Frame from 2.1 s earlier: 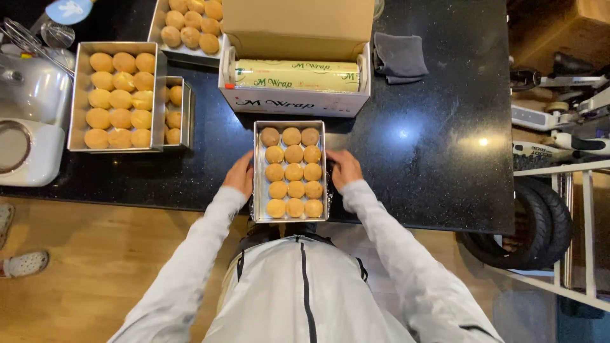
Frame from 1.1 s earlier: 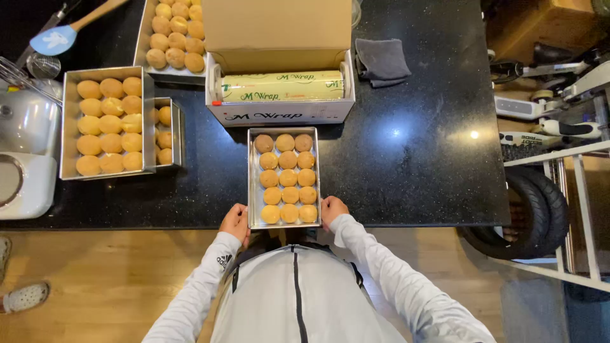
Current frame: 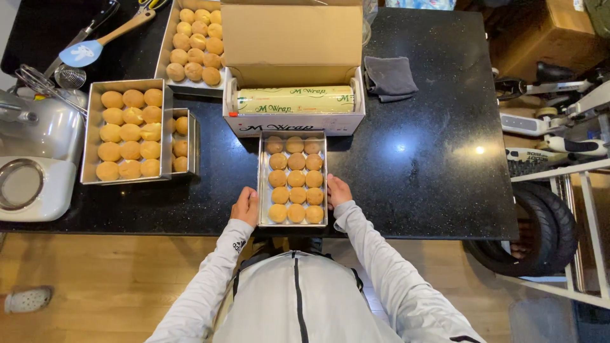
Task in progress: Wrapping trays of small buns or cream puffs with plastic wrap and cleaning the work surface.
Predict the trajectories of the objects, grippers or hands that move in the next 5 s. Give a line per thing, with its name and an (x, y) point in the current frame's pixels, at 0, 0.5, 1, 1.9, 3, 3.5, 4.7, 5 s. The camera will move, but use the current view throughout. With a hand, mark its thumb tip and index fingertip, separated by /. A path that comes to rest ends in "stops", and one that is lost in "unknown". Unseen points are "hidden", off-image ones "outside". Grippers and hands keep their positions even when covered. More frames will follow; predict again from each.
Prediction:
metal tray of fifteen buns: (294, 179) (311, 192) (442, 193) (436, 192) stops
metal tray of fifteen buns: (127, 131) (127, 131) (127, 131) (130, 152) (283, 195) stops
sheet of clear plastic wrap: hidden hidden hidden hidden hidden hidden (283, 207) (280, 195)
left hand: (254, 193)/(254, 195) (279, 194)/(276, 199) (404, 201)/(399, 202) (145, 198)/(138, 196) (234, 113)/(224, 109) (234, 107)/(228, 111) (222, 277)/(222, 282) (231, 245)/(224, 258)
right hand: (330, 174)/(325, 183) (348, 190)/(346, 191) (470, 198)/(473, 201) (306, 159)/(310, 158) (332, 125)/(348, 115) (331, 98)/(345, 106) (346, 265)/(345, 271) (332, 228)/(334, 238)

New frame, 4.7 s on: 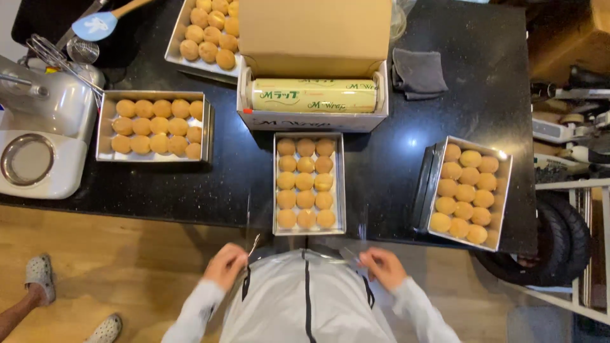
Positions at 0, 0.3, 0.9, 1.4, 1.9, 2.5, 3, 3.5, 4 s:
sheet of clear plastic wrap: (307, 195) (304, 183) (301, 180) (301, 180) (301, 177) (303, 182) (304, 192) stops
left hand: (244, 258)/(243, 263) (253, 229)/(245, 240) (241, 144)/(248, 147) (243, 124)/(247, 127) (268, 131)/(267, 132) (266, 120)/(269, 125) (258, 131)/(266, 141) (267, 159)/(264, 155) (262, 165)/(262, 169)
right hand: (364, 257)/(363, 262) (351, 219)/(352, 229) (353, 143)/(358, 144) (289, 117)/(290, 117) (341, 141)/(340, 134) (345, 125)/(342, 128) (348, 136)/(345, 141) (339, 157)/(341, 153) (338, 159)/(339, 167)

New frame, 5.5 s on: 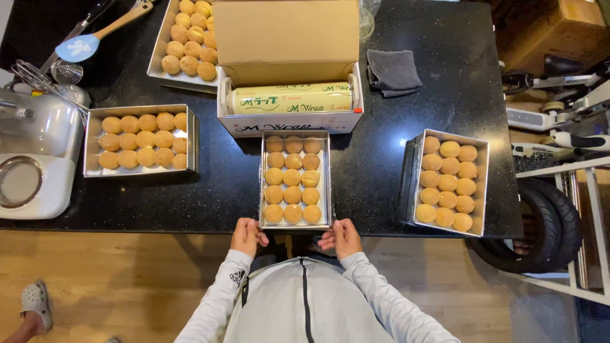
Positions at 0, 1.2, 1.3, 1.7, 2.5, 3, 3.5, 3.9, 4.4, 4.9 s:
metal tray of fifteen buns: (295, 179) (292, 183) (291, 182) (287, 181) (297, 192) (428, 191) (456, 181) stops
metal tray of fifteen buns: (139, 141) (139, 141) (139, 141) (139, 141) (139, 141) (139, 141) (139, 141) (139, 141) (140, 147) (256, 222)
left hand: (254, 220)/(257, 222) (252, 197)/(255, 205) (251, 197)/(253, 204) (250, 178)/(251, 180) (264, 181)/(265, 161) (436, 144)/(445, 140) (479, 133)/(487, 125) (244, 174)/(245, 176) (160, 173)/(151, 177) (225, 252)/(221, 242)
right hand: (336, 221)/(333, 226) (333, 189)/(328, 192) (332, 188)/(329, 193) (324, 171)/(319, 174) (339, 174)/(333, 164) (460, 219)/(484, 204) (461, 217)/(474, 222) (342, 208)/(344, 207) (296, 148)/(296, 148) (316, 152)/(317, 151)

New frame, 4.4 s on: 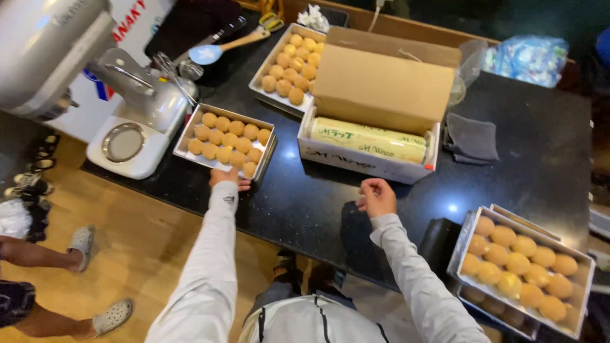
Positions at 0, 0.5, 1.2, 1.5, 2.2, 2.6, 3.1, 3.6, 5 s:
metal tray of fifteen buns: (225, 143) (303, 243) (354, 228) stops
sheet of clear plastic wrap: hidden hidden hidden hidden (395, 170) (349, 228) (353, 221) (355, 230) (351, 225)
left hand: (235, 170)/(225, 171) (269, 262)/(267, 251) (317, 162)/(304, 150) (323, 141)/(314, 141) (285, 128)/(287, 142) (283, 276)/(277, 283) (298, 225)/(304, 228) (436, 182)/(440, 175) (323, 157)/(326, 161)
right hand: (365, 186)/(365, 186) (387, 197)/(388, 197) (431, 170)/(442, 171) (413, 160)/(426, 167) (560, 191)/(543, 216) (391, 305)/(390, 315) (395, 257)/(389, 262) (420, 182)/(418, 180) (404, 176)/(401, 179)

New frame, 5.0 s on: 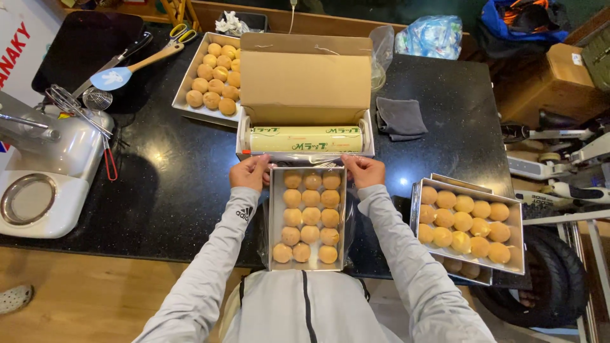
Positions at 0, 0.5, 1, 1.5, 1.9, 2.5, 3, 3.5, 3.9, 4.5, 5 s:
metal tray of fifteen buns: (308, 218) (305, 227) (303, 226) (299, 225) (302, 218) (301, 209) stops
sheet of clear plastic wrap: (308, 215) (305, 227) (303, 226) (299, 225) (302, 218) (301, 209) stops
left hand: (266, 157)/(270, 161) (270, 187)/(264, 183) (262, 204)/(266, 202) (261, 201)/(259, 203) (265, 197)/(267, 186) (264, 236)/(263, 236) (266, 233)/(262, 220) (256, 230)/(256, 217) (261, 210)/(260, 215) (262, 226)/(263, 218) (267, 263)/(265, 251)
right hand: (345, 158)/(344, 161) (340, 183)/(341, 180) (340, 198)/(336, 199) (334, 190)/(336, 195) (336, 188)/(328, 180) (338, 231)/(338, 231) (338, 224)/(340, 214) (345, 232)/(337, 218) (342, 232)/(338, 239) (341, 241)/(336, 233) (335, 257)/(340, 254)

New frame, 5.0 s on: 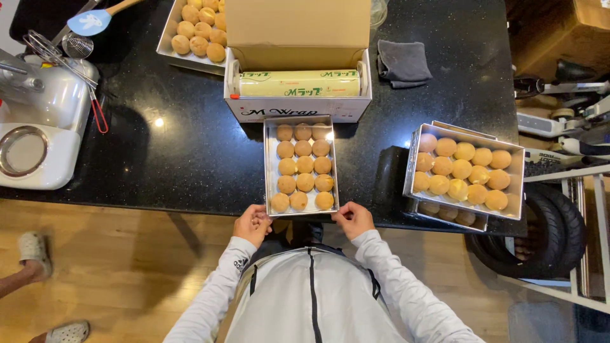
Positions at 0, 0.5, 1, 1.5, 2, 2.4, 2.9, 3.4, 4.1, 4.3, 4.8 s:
metal tray of fifteen buns: (301, 165) (301, 165) (303, 168) (382, 186) (486, 180) (483, 168) stops
larger metal tray of buns: (195, 29) (195, 29) (195, 29) (195, 29) (195, 29) (195, 29) (194, 26) (166, 134) (271, 161) (272, 153) (272, 153)
M Wrap plastic wrap dispenser box: (298, 84) (298, 84) (298, 84) (298, 84) (298, 84) (298, 84) (298, 84) (287, 66) (276, 49) stops
left hand: (268, 219)/(265, 208) (259, 203)/(264, 209) (266, 191)/(266, 187) (338, 202)/(334, 199) (446, 185)/(436, 180) (218, 87)/(226, 100) (192, 67)/(191, 72) (174, 185)/(166, 180) (272, 219)/(268, 223) (272, 197)/(270, 211) (221, 56)/(208, 58)
right hand: (336, 214)/(341, 211) (340, 209)/(342, 210) (338, 169)/(341, 177) (437, 192)/(430, 194) (536, 192)/(524, 196) (549, 162)/(546, 177) (339, 93)/(363, 73) (326, 82)/(352, 78) (315, 69)/(344, 65) (321, 61)/(343, 64) (331, 61)/(342, 71)

